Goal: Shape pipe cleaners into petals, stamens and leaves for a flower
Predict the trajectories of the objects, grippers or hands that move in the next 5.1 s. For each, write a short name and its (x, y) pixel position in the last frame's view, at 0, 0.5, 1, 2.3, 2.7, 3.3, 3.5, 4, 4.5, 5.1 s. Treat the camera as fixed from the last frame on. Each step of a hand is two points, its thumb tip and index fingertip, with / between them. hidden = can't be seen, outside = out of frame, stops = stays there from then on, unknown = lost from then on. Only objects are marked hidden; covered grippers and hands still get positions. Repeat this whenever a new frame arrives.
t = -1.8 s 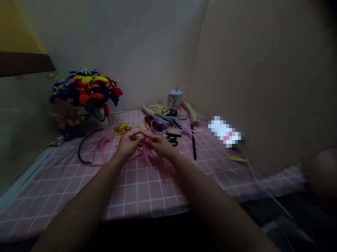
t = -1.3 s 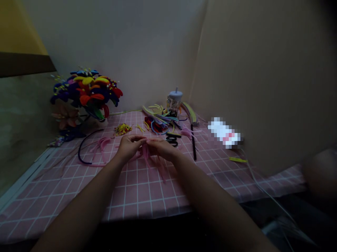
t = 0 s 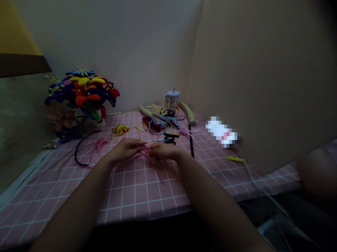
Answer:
bunch of pink pipe cleaners: (145, 148) (150, 151) (150, 152) (147, 150) (149, 151) (148, 141) (148, 141) (148, 143) (151, 156) (149, 142)
left hand: (143, 151)/(148, 145) (146, 155)/(151, 148) (148, 155)/(153, 151) (146, 161)/(147, 162) (149, 159)/(152, 162) (147, 143)/(144, 149) (148, 143)/(145, 150) (146, 145)/(141, 152) (150, 167)/(142, 169) (148, 142)/(144, 149)
right hand: (149, 154)/(152, 158) (155, 155)/(157, 159) (154, 156)/(154, 161) (155, 166)/(152, 166) (154, 159)/(154, 162) (153, 136)/(154, 139) (152, 138)/(156, 144) (151, 141)/(153, 143) (152, 153)/(152, 155) (154, 136)/(154, 138)

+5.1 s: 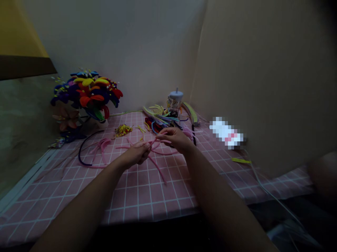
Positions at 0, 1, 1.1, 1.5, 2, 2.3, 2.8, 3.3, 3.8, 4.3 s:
left hand: (152, 143)/(147, 150) (153, 142)/(152, 150) (154, 143)/(152, 151) (158, 148)/(154, 154) (153, 144)/(153, 151) (153, 142)/(153, 149) (150, 140)/(152, 147) (155, 150)/(156, 155) (152, 146)/(152, 150) (154, 150)/(155, 155)
right hand: (157, 137)/(158, 139) (153, 137)/(152, 140) (153, 137)/(152, 140) (152, 138)/(153, 143) (154, 145)/(152, 146) (153, 141)/(152, 143) (150, 140)/(150, 143) (150, 147)/(151, 151) (150, 142)/(152, 146) (151, 143)/(151, 147)

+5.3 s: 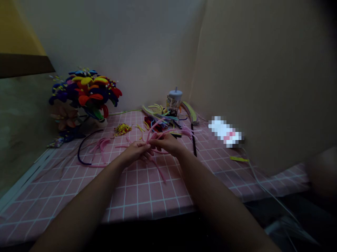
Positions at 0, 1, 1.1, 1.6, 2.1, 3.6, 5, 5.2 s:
bunch of pink pipe cleaners: (150, 138) (154, 141) (154, 142) (155, 147) (154, 149) (151, 143) (145, 144) (146, 147)
left hand: (152, 146)/(152, 152) (155, 153)/(155, 157) (154, 153)/(155, 158) (153, 154)/(155, 159) (152, 157)/(152, 161) (150, 150)/(143, 153) (146, 141)/(146, 147) (146, 146)/(146, 148)
right hand: (149, 142)/(152, 146) (149, 146)/(152, 147) (150, 145)/(154, 145) (156, 143)/(158, 144) (157, 143)/(159, 145) (154, 143)/(156, 145) (146, 145)/(147, 149) (148, 149)/(147, 150)

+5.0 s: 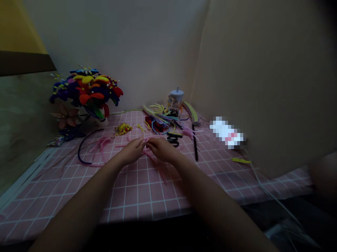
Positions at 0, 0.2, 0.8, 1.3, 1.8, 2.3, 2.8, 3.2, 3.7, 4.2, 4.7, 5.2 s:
bunch of pink pipe cleaners: (146, 143) (146, 146) (152, 149) (149, 138) (151, 139) (156, 149) (150, 140) (146, 142) (149, 147) (148, 139) stops
left hand: (147, 141)/(147, 147) (146, 146)/(147, 148) (152, 153)/(151, 160) (149, 141)/(147, 148) (150, 141)/(147, 148) (154, 150)/(147, 158) (151, 143)/(148, 151) (144, 142)/(145, 141) (150, 149)/(150, 156) (146, 140)/(148, 145) (144, 137)/(146, 134) (145, 140)/(145, 141)
right hand: (147, 144)/(147, 149) (149, 149)/(147, 150) (150, 146)/(154, 150) (149, 139)/(152, 143) (150, 140)/(152, 142) (153, 140)/(155, 143) (148, 140)/(151, 143) (146, 143)/(150, 147) (149, 144)/(151, 147) (147, 139)/(149, 141) stops

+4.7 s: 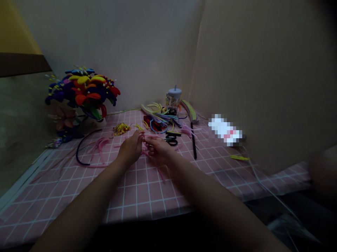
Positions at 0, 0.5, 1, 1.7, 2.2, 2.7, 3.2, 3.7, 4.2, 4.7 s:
bunch of pink pipe cleaners: (144, 138) (143, 139) (148, 146) (148, 138) (146, 139) (144, 144) (147, 140) (145, 140) stops
left hand: (142, 137)/(144, 134) (143, 139)/(143, 140) (147, 147)/(148, 148) (147, 140)/(144, 140) (146, 140)/(143, 142) (147, 144)/(143, 145) (148, 143)/(145, 144) (145, 141)/(144, 142) (145, 144)/(144, 145) (144, 144)/(143, 145)
right hand: (144, 138)/(145, 141) (145, 139)/(145, 142) (148, 143)/(151, 146) (147, 138)/(148, 138) (145, 142)/(144, 142) (144, 143)/(146, 144) (147, 140)/(148, 140) (146, 140)/(146, 141) (144, 142)/(148, 147) (144, 143)/(144, 142)

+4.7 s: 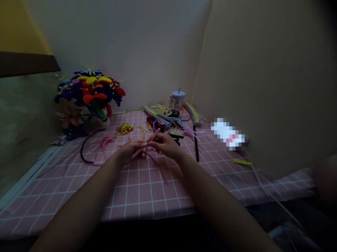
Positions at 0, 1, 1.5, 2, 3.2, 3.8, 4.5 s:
bunch of pink pipe cleaners: (147, 142) (146, 141) (148, 132) (152, 134) (149, 139) (150, 140) (149, 135)
left hand: (148, 144)/(147, 145) (149, 137)/(152, 141) (151, 140)/(150, 143) (153, 142)/(153, 147) (152, 138)/(150, 139) (151, 139)/(148, 140) (153, 141)/(151, 140)
right hand: (148, 144)/(148, 142) (149, 142)/(148, 142) (152, 136)/(146, 140) (150, 137)/(144, 142) (150, 137)/(150, 140) (152, 138)/(150, 138) (153, 134)/(146, 140)

